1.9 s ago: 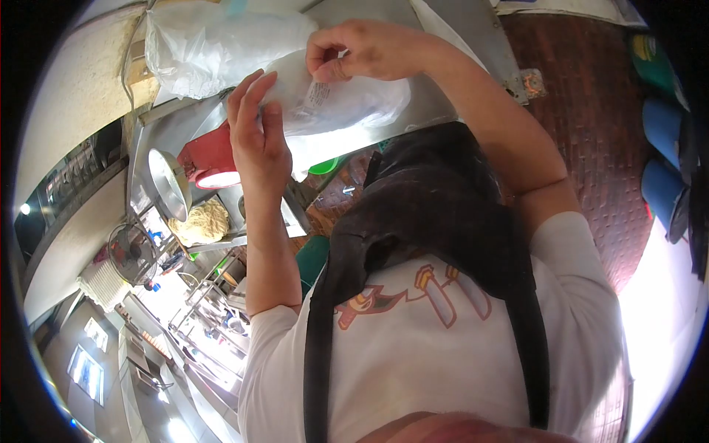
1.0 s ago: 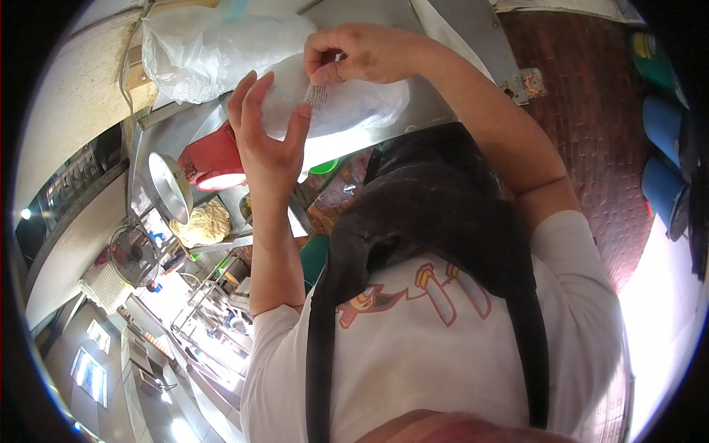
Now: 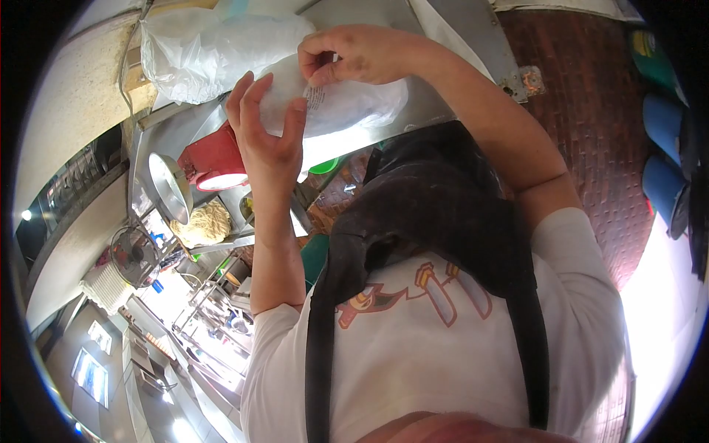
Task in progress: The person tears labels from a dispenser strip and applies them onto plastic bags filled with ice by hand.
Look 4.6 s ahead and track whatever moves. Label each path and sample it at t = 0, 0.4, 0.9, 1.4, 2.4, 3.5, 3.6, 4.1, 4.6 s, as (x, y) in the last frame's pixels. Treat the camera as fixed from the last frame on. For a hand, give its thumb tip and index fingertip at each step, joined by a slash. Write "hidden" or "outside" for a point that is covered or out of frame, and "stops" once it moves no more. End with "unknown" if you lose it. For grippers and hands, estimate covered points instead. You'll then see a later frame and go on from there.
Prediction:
translucent plastic bag: (337, 101) (337, 102) (333, 106) (333, 102) (320, 97) (338, 102) (340, 108) outside outside
small printed label: (315, 96) (314, 98) (310, 102) (309, 97) (315, 96) (319, 119) (319, 121) hidden hidden
left hand: (301, 103)/(271, 77) (288, 102)/(272, 82) (278, 101)/(266, 82) (279, 103)/(268, 87) (277, 109)/(269, 90) (302, 115)/(282, 89) (305, 113)/(280, 102) outside (461, 21)/outside
right hand: (315, 85)/(319, 77) (312, 85)/(316, 78) (316, 96)/(322, 91) (303, 85)/(312, 74) (334, 57)/(326, 63) (371, 81)/(368, 59) (379, 101)/(374, 67) (468, 35)/outside (487, 39)/(486, 4)

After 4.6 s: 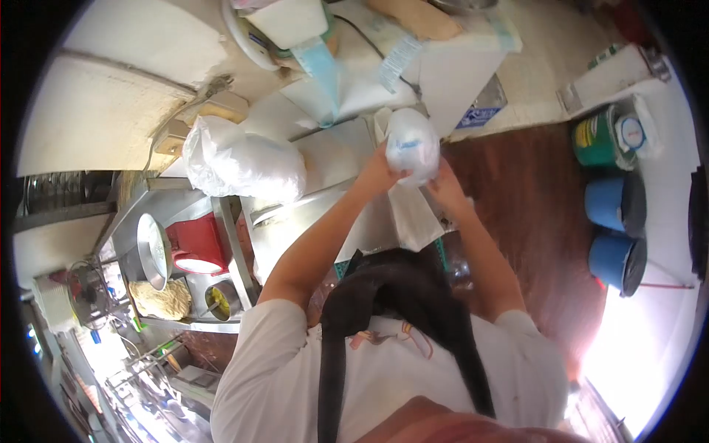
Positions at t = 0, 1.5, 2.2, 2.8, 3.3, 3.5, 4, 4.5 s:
translucent plastic bag: (412, 146) (393, 156) stops
blue-backed label strip: (321, 72) (351, 93) (320, 143) (295, 122) (267, 162) (279, 103) (325, 107) (341, 96)
white plastic tub: (290, 20) (290, 20) (290, 20) (290, 20) (290, 20) (290, 20) (294, 15) outside
left hand: (408, 174)/(400, 143) (294, 83)/(292, 57) (256, 152)/(268, 129) (247, 152)/(239, 121) (218, 127)/(235, 123) (226, 98)/(263, 91) (286, 8)/outside outside
right hand: (429, 182)/(433, 152) (351, 106)/(352, 102) (324, 168)/(315, 156) (285, 148)/(285, 142) (304, 207)/(285, 181) (278, 116)/(271, 103) (341, 41)/(340, 37) (331, 26)/(338, 26)

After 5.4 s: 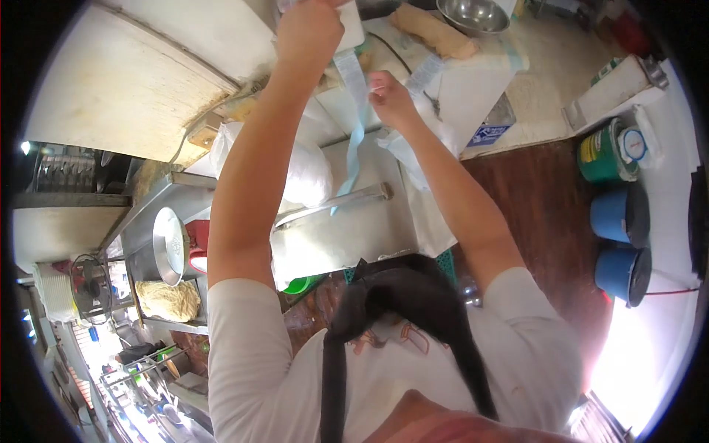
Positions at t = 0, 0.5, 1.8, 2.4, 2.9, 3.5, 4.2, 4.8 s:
translucent plastic bag: (295, 168) (295, 168) (295, 168) (295, 168) (264, 160) (300, 168) (298, 176) (298, 176)
white plastic tub: (346, 24) (334, 37) stops
small printed label: hidden hidden hidden (386, 107) (300, 131) (354, 133) (316, 163) (308, 158)
left hand: (341, 9)/outside (362, 130)/(353, 122) (354, 130)/(353, 123) (341, 148)/(333, 133) (276, 186)/(259, 169) (325, 189)/(315, 174) (290, 150)/(272, 154) (295, 149)/(278, 157)
right hand: (370, 93)/(373, 76) (356, 104)/(358, 104) (355, 122)/(362, 115) (396, 105)/(393, 106) (302, 140)/(293, 136) (356, 137)/(338, 142) (322, 163)/(327, 157) (313, 161)/(320, 144)

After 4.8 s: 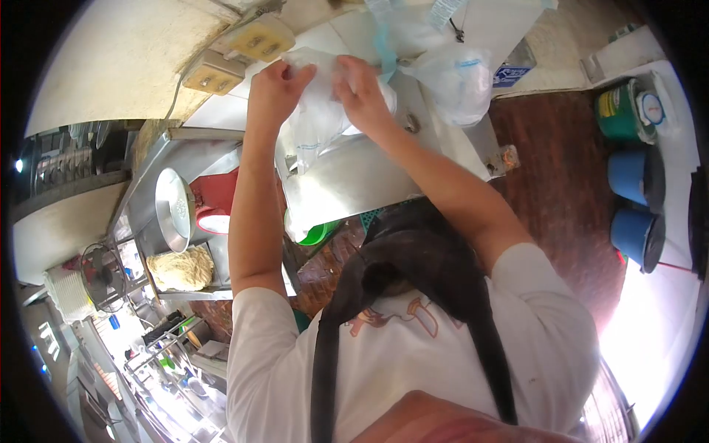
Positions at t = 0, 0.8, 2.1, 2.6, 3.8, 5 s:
translucent plastic bag: (318, 102) (319, 85) (460, 55) (456, 92) (460, 90) (469, 81)
blue-backed label strip: (382, 35) (382, 35) (382, 35) (382, 35) (382, 35) (376, 18)
left hand: (313, 69)/(291, 83) (256, 62)/(250, 61) (419, 49)/(434, 56) (436, 62)/(446, 67) (461, 115)/(446, 93) (389, 41)/(383, 35)
right hand: (336, 82)/(343, 64) (383, 103)/(399, 79) (495, 57)/(487, 60) (478, 80)/(478, 79) (468, 109)/(472, 84) (398, 34)/(391, 20)

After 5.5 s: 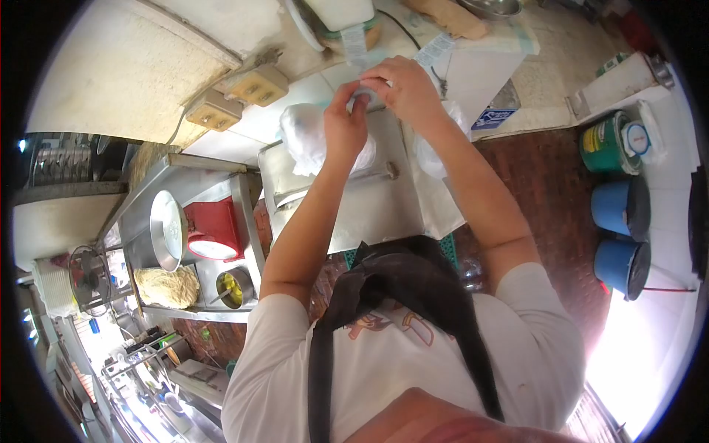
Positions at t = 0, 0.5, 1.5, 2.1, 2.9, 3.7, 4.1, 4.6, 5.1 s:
translucent plastic bag: (315, 138) (315, 138) (320, 141) (321, 141) (324, 140) (335, 204) (383, 234) (497, 179) (433, 141)
small printed label: hidden (389, 66) (328, 147) (327, 144) hidden hidden hidden hidden hidden
left hand: (365, 97)/(360, 85) (367, 106)/(355, 90) (306, 115)/(292, 119) (304, 111)/(293, 113) (283, 108)/(281, 107) (204, 152)/(251, 96) (413, 181)/(417, 188) (412, 127)/(447, 139) (429, 132)/(426, 121)
right hand: (367, 84)/(367, 76) (399, 62)/(400, 60) (340, 165)/(339, 148) (323, 160)/(348, 116) (363, 141)/(370, 124) (387, 130)/(365, 144) (495, 168)/(456, 170) (493, 116)/(477, 110) (464, 141)/(462, 133)

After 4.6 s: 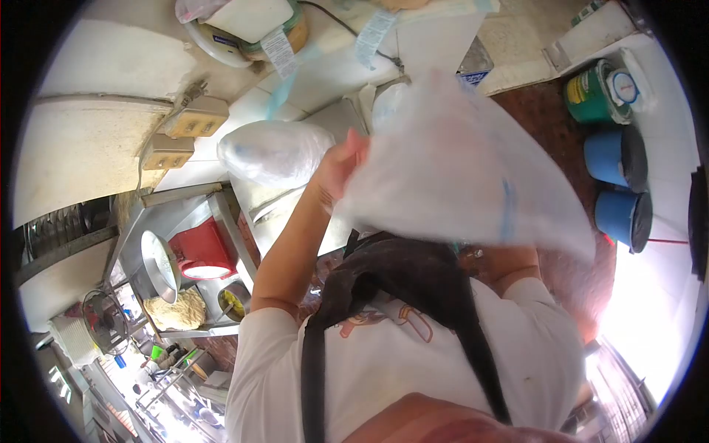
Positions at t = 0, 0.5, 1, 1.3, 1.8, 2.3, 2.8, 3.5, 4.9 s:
translucent plastic bag: (460, 172) (394, 128) (395, 123) (402, 126) (400, 124) (386, 137) stops
blue-backed label strip: (285, 73) (285, 73) (285, 73) (285, 73) (285, 73) (297, 66) (286, 58) (283, 67) (288, 96)
small printed label: hidden hidden hidden hidden hidden hidden hidden (299, 67) (266, 150)
left hand: (348, 135)/(394, 137) (387, 120)/(384, 107) (392, 116)/(386, 104) (385, 140)/(379, 123) (391, 154)/(384, 136) (296, 85)/(288, 81) (281, 90)/(274, 81) (280, 94)/(275, 83) (236, 142)/(237, 138)
right hand: (446, 98)/(428, 93) (428, 122)/(425, 113) (424, 122)/(422, 119) (444, 134)/(447, 108) (442, 139)/(442, 119) (311, 90)/(302, 74) (275, 87)/(275, 73) (303, 64)/(306, 55) (279, 154)/(276, 152)

